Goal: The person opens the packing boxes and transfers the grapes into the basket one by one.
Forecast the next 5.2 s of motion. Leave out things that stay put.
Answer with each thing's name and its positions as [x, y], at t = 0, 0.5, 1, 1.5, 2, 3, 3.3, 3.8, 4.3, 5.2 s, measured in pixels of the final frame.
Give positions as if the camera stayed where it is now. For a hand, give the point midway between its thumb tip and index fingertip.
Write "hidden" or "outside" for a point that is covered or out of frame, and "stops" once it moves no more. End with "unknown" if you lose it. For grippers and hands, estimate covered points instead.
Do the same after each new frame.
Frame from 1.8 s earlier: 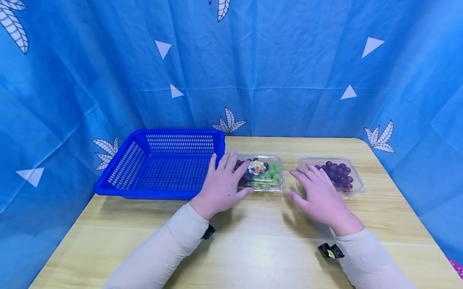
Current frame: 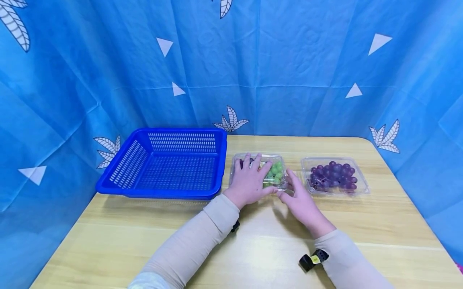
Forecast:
left hand: [273, 175] [273, 174] [270, 174] [271, 175] [273, 176] [274, 176] [273, 178] [272, 179] [269, 180] [262, 178]

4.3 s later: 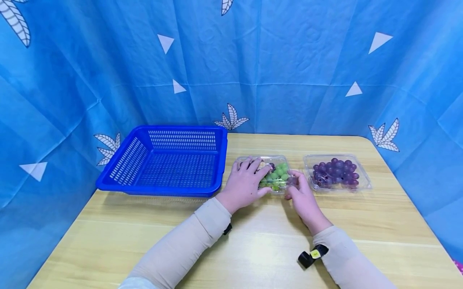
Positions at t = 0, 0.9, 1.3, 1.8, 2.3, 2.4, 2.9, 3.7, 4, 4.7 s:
left hand: [269, 178] [262, 176] [259, 173] [258, 169] [258, 158] [259, 157] [258, 148] [262, 150] [274, 161] [280, 174]

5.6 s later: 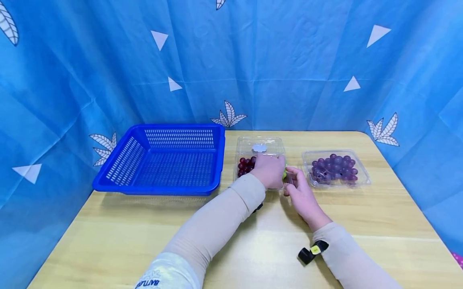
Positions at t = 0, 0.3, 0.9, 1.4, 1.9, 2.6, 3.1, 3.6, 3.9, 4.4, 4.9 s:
bunch of green grapes: [283, 173] [283, 173] [283, 171] [279, 162] [263, 141] [203, 146] [201, 163] [204, 168] stops
left hand: [278, 176] [282, 173] [280, 173] [282, 159] [268, 137] [208, 132] [204, 158] [209, 154] [214, 141] [245, 150] [263, 165]

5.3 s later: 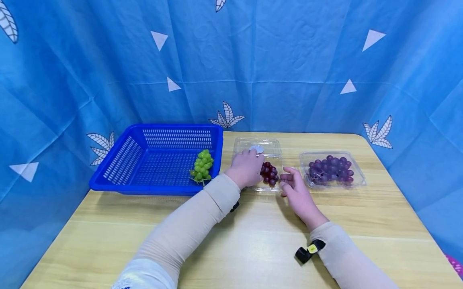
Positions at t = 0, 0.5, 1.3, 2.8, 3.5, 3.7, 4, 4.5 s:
bunch of dark red grapes: [261, 171] [262, 171] [262, 172] [275, 156] [236, 131] [216, 133] [197, 138] [185, 149]
left hand: [260, 168] [259, 170] [260, 173] [275, 145] [238, 117] [219, 117] [199, 122] [184, 139]

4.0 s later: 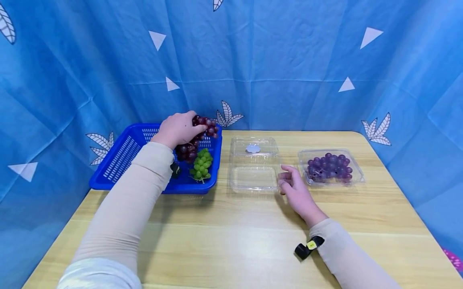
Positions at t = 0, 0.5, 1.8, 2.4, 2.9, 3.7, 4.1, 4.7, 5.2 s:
plain clear plastic clamshell box: [331, 167] [331, 167] [331, 167] [331, 167] [331, 167] [331, 167] [331, 167] [322, 165] [304, 164]
bunch of dark red grapes: [195, 136] [183, 148] [181, 163] stops
bunch of dark purple-red grapes: [329, 167] [329, 167] [329, 167] [329, 167] [329, 167] [329, 167] [329, 167] [325, 164] [309, 164]
left hand: [198, 120] [183, 138] [180, 147] [180, 129] [219, 127] [282, 154] [307, 164] [325, 175] [318, 170]
right hand: [278, 174] [278, 174] [278, 174] [276, 174] [276, 173] [302, 153] [345, 143] [344, 152] [322, 156]

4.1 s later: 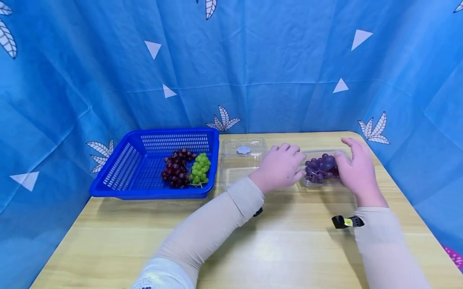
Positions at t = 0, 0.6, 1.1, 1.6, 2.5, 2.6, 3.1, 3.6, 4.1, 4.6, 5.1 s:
plain clear plastic clamshell box: [328, 168] [319, 166] [301, 166] stops
bunch of dark purple-red grapes: [326, 168] [322, 165] [306, 165] [307, 165] [307, 166] [307, 166] [307, 165] [307, 168] [308, 168] [307, 169] [303, 174]
left hand: [303, 165] [322, 175] [315, 171] unknown
right hand: [340, 143] [340, 152] [319, 157] [318, 166] [319, 165] [319, 165] [321, 163] [325, 163] stops

